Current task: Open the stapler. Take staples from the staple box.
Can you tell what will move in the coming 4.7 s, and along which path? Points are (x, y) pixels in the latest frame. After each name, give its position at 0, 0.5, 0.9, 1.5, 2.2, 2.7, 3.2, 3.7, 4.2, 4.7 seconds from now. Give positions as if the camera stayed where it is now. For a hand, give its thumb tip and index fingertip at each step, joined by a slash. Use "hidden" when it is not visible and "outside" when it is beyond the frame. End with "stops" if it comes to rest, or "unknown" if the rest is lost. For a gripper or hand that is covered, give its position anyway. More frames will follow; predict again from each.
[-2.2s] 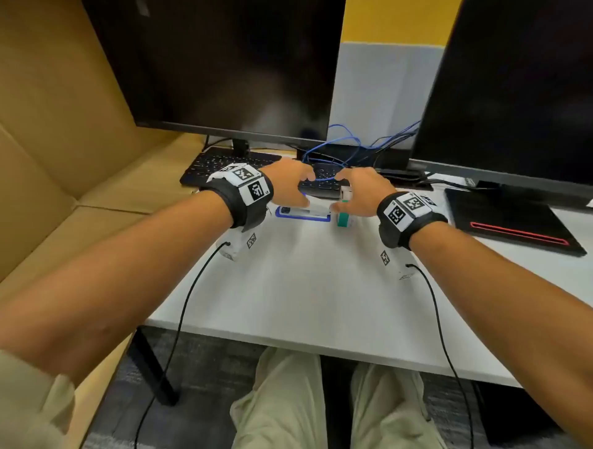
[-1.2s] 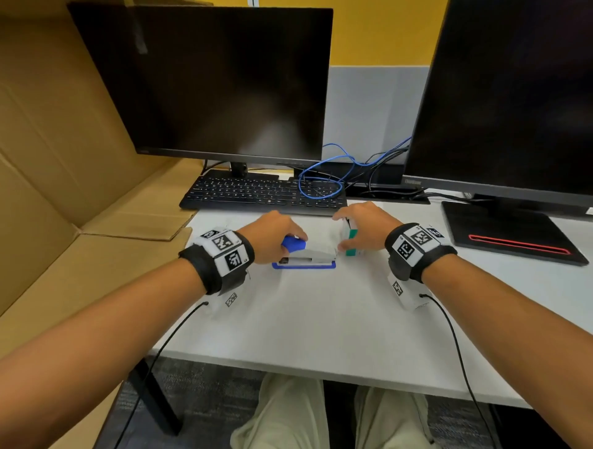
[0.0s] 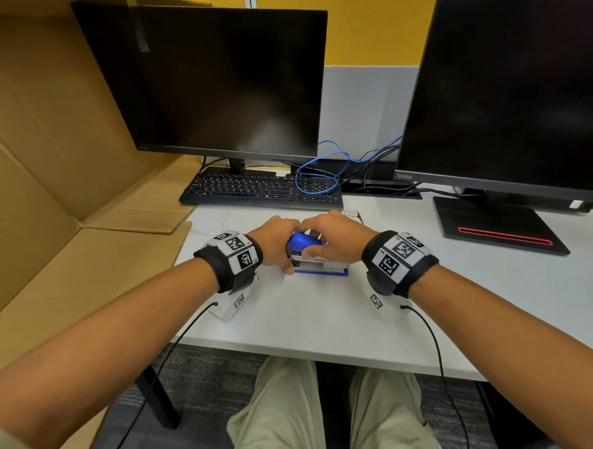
blue and white stapler: (318, 260) (323, 265) (326, 265) stops
white and teal staple box: (353, 218) (353, 218) (353, 218) (353, 218) (353, 218) (357, 233) (358, 236) (360, 239) (356, 235) (356, 233)
left hand: (296, 273)/(300, 242) (295, 275)/(298, 244) (297, 275)/(299, 249) (297, 275)/(297, 252) (321, 256)/(317, 237) (342, 215)/(358, 208) (345, 216)/(354, 211) (355, 220)/(356, 209) (348, 218)/(341, 224) (359, 244)/(345, 223)
right hand: (302, 252)/(298, 241) (334, 242)/(334, 224) (367, 247)/(365, 232) (388, 268)/(386, 259) (383, 275)/(386, 264) (357, 228)/(358, 215) (362, 232)/(362, 221) (361, 232)/(363, 230) (360, 235)/(364, 232) (361, 219)/(359, 225)

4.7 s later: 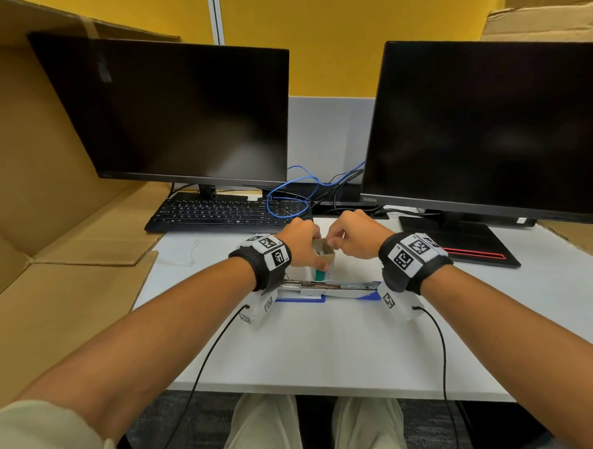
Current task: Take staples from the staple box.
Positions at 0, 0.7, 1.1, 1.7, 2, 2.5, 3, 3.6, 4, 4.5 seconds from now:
white and teal staple box: (322, 261) (319, 272) stops
left hand: (329, 268)/(316, 247) (327, 268)/(316, 251) (325, 268)/(318, 249) (326, 269)/(316, 248) (325, 271)/(319, 249) (325, 270)/(319, 249) (322, 270)/(316, 245) (322, 273)/(320, 229) stops
right hand: (330, 242)/(329, 248) (318, 254)/(321, 234) (314, 246)/(320, 237) (318, 253)/(322, 234) (318, 252)/(319, 239) (317, 251)/(320, 239) (322, 255)/(320, 249) (320, 254)/(323, 252) (328, 258)/(325, 262) (324, 258)/(318, 266)

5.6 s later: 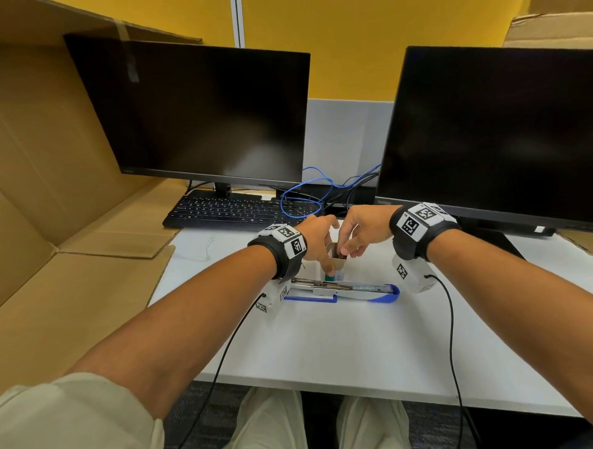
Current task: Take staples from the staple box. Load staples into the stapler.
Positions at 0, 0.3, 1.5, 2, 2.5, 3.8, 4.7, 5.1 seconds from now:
strip of metal staples: (340, 252) (341, 249) (338, 227) (309, 255) (298, 279) hidden hidden hidden
left hand: (335, 275)/(336, 229) (334, 275)/(337, 230) (345, 239)/(334, 223) (302, 260)/(306, 255) (292, 277)/(292, 277) (285, 280)/(286, 283) (297, 279)/(300, 273) (297, 282)/(299, 271)
right hand: (342, 251)/(337, 252) (338, 238)/(339, 243) (341, 218)/(343, 217) (312, 260)/(314, 257) (303, 286)/(307, 278) (350, 306)/(350, 286) (353, 275)/(355, 253) (330, 272)/(337, 247)

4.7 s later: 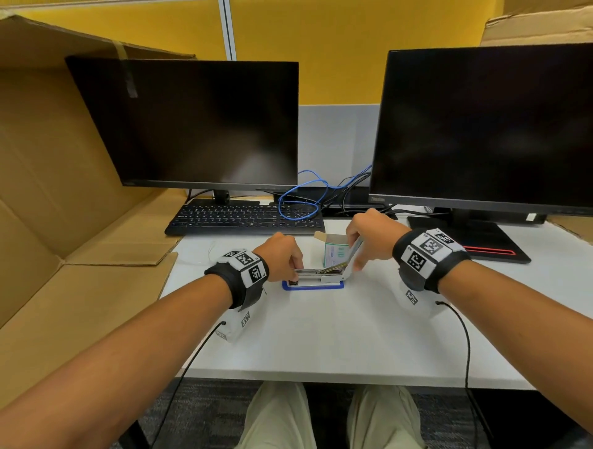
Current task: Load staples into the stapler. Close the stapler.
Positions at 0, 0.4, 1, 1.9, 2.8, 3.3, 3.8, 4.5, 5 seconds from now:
blue and white stapler: (316, 278) (317, 278) (315, 278) (321, 276) (321, 276) (321, 276) (321, 276) (303, 276) (292, 262)
left hand: (298, 276)/(300, 270) (298, 279)/(300, 269) (304, 284)/(298, 266) (317, 243)/(314, 236) (340, 239)/(330, 230) (348, 241)/(333, 234) (337, 247)/(331, 245) (299, 268)/(290, 259) (308, 246)/(295, 243)
right hand: (351, 269)/(352, 248) (329, 267)/(334, 243) (308, 281)/(309, 265) (352, 253)/(366, 240) (348, 249)/(346, 236) (344, 248)/(342, 226) (342, 250)/(344, 245) (338, 246)/(345, 242) (338, 241)/(340, 239)

